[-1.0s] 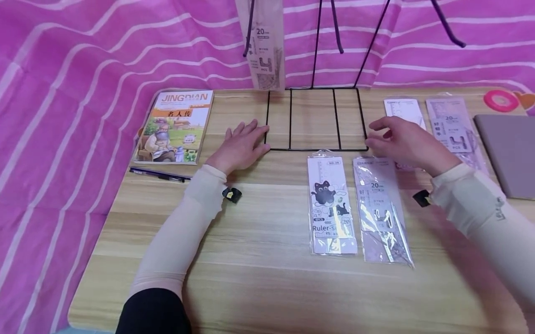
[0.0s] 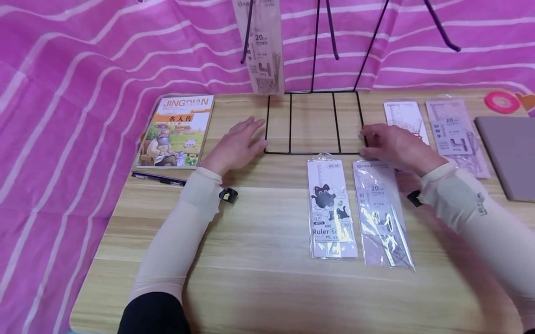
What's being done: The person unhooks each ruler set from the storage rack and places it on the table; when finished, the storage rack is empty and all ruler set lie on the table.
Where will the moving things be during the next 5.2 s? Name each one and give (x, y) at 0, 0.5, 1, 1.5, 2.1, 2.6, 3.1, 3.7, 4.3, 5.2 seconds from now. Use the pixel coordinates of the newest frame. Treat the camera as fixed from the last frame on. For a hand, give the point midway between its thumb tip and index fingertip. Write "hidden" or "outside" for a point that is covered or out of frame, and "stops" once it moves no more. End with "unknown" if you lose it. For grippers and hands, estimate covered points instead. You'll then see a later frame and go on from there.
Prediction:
pink 20 cm ruler set: (261, 45) (261, 45) (261, 45) (261, 45) (261, 45) (263, 44) (260, 50) (258, 59) (258, 73) (253, 101)

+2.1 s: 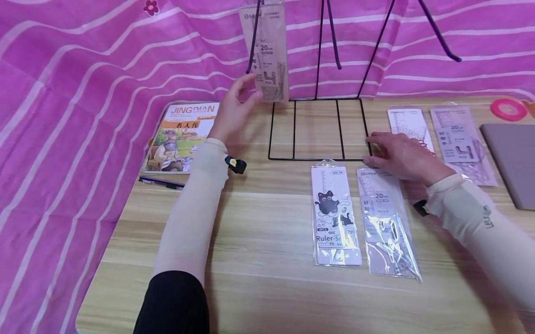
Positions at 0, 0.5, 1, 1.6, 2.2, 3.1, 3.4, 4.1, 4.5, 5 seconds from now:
pink 20 cm ruler set: (266, 53) (268, 53) (265, 59) (263, 67) (262, 81) (257, 108) (256, 118) (254, 136) (257, 145) (273, 174)
left hand: (256, 81) (258, 79) (254, 86) (250, 89) (251, 100) (244, 131) (241, 142) (237, 161) (239, 171) (254, 192)

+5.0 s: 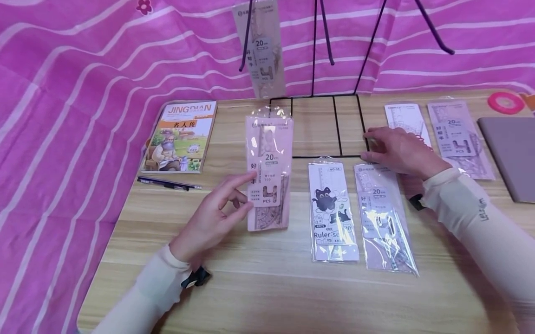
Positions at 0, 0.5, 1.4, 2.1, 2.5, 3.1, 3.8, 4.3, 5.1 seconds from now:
pink 20 cm ruler set: (269, 172) (276, 193) (275, 208) stops
left hand: (250, 190) (259, 205) (260, 212) (260, 212) (260, 211) (251, 159) (249, 110) (252, 84) (258, 74)

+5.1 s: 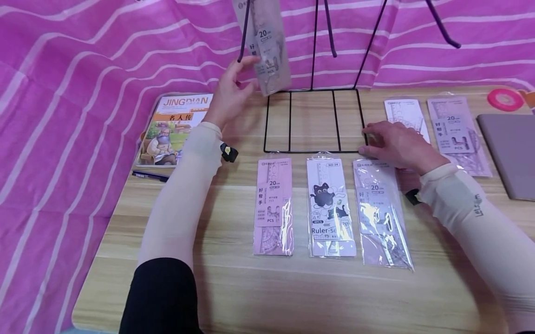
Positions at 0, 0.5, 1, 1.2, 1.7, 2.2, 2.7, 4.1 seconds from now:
gray translucent 20 cm ruler set: (264, 42) (265, 54) (261, 64) (257, 72) (254, 93) (250, 111) (247, 129) (226, 137)
left hand: (256, 68) (258, 74) (250, 81) (245, 89) (241, 113) (236, 133) (232, 152) (212, 146)

